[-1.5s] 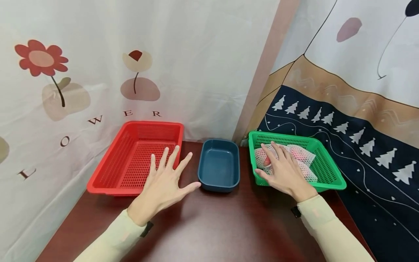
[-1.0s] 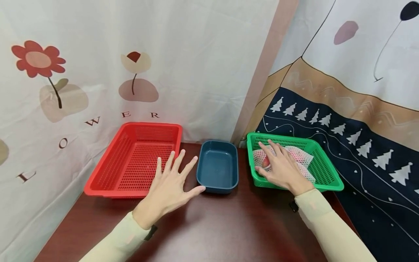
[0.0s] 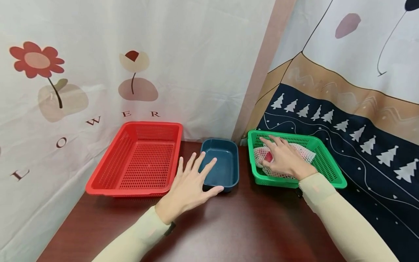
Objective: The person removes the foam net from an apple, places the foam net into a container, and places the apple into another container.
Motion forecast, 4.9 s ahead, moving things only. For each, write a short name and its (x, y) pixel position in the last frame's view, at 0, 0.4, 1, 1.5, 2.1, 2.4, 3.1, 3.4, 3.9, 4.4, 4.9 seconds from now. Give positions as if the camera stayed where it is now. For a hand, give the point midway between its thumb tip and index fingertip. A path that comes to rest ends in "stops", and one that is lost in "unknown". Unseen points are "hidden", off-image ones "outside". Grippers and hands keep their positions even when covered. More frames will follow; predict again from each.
left hand: (213, 174) (221, 173) (232, 172) (236, 170) (247, 167) (248, 166) (251, 163) stops

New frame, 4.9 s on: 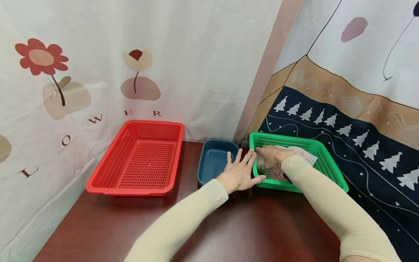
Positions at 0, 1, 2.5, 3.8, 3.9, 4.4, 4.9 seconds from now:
red and yellow apple: (263, 159) (263, 158) (267, 149) (265, 146) (265, 147) (262, 151) (256, 158)
white foam net: (261, 159) (262, 159) (266, 149) (265, 147) (264, 147) (261, 151) (255, 159)
right hand: (253, 158) (253, 158) (257, 148) (258, 146) (257, 146) (254, 149) (248, 156)

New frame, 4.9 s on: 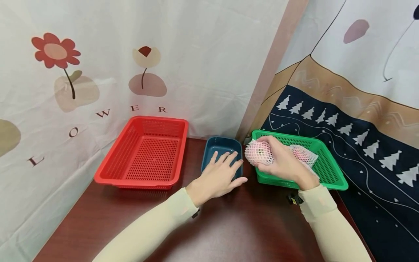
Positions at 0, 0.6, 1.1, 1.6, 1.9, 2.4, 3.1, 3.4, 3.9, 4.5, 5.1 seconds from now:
red and yellow apple: (260, 154) (252, 162) (245, 173) (237, 185) (233, 191) (229, 197) (225, 197) (225, 198) (225, 198) (224, 198) (226, 187)
white foam net: (259, 154) (252, 162) (244, 173) (237, 185) (233, 191) (229, 197) (225, 197) (225, 198) (225, 198) (223, 198) (226, 187)
left hand: (239, 170) (225, 172) (218, 175) (215, 180) (212, 184) (209, 187) (204, 189) (204, 189) (205, 191) (204, 188) (209, 185)
right hand: (251, 152) (243, 161) (236, 173) (228, 184) (224, 192) (219, 198) (216, 197) (217, 198) (215, 199) (216, 198) (219, 186)

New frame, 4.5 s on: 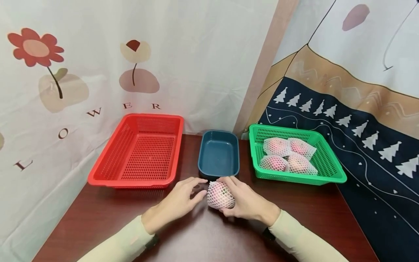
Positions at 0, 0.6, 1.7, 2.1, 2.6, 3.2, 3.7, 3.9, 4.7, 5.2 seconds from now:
red and yellow apple: (221, 196) (223, 185) (217, 184) (215, 184) (211, 183) (207, 180) (206, 178) (205, 177) (201, 174) (200, 173)
white foam net: (221, 196) (223, 185) (222, 184) (222, 184) (221, 182) (219, 179) (223, 179) (226, 179) (232, 162) (229, 150)
left hand: (201, 187) (205, 183) (210, 184) (210, 185) (206, 184) (204, 182) (204, 180) (203, 179) stops
right hand: (213, 196) (215, 184) (211, 183) (211, 184) (217, 185) (221, 184) (221, 176) (223, 175) (233, 160) (228, 147)

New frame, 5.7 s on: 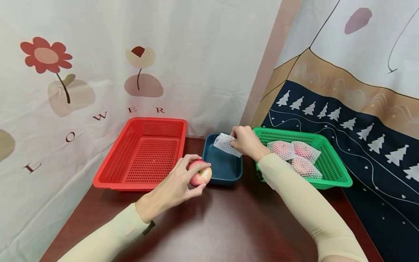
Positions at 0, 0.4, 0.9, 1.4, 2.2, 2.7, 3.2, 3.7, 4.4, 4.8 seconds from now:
red and yellow apple: (200, 173) (200, 172) (198, 171) (199, 170) (200, 169) (200, 169) (198, 168) (197, 165) (191, 158) (187, 153)
white foam net: (227, 144) (223, 140) (221, 142) (218, 148) (219, 151) (218, 153) (222, 153) stops
left hand: (201, 177) (201, 175) (200, 174) (200, 172) (201, 171) (202, 171) (200, 170) (197, 166) (192, 158) (186, 153)
right hand: (226, 141) (221, 137) (218, 141) (215, 151) (213, 158) (212, 161) (211, 157) (210, 153) (212, 154) (214, 154)

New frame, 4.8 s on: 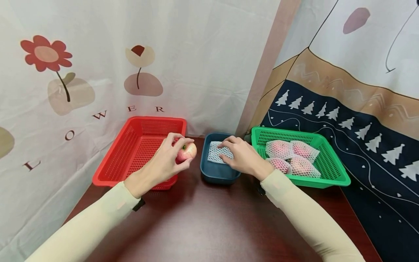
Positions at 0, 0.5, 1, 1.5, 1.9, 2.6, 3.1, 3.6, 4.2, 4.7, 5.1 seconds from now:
red and yellow apple: (186, 151) (179, 146) (173, 139) (167, 132) (167, 130) (170, 131) (171, 134) (172, 137) (172, 139) (172, 139) hidden
left hand: (185, 152) (177, 144) (170, 137) (164, 132) (164, 129) (167, 129) (168, 132) (170, 134) (166, 130) (171, 131) (177, 138)
right hand: (213, 153) (217, 156) (222, 158) (228, 158) (233, 157) (243, 157) (250, 156) (254, 156) (259, 153) stops

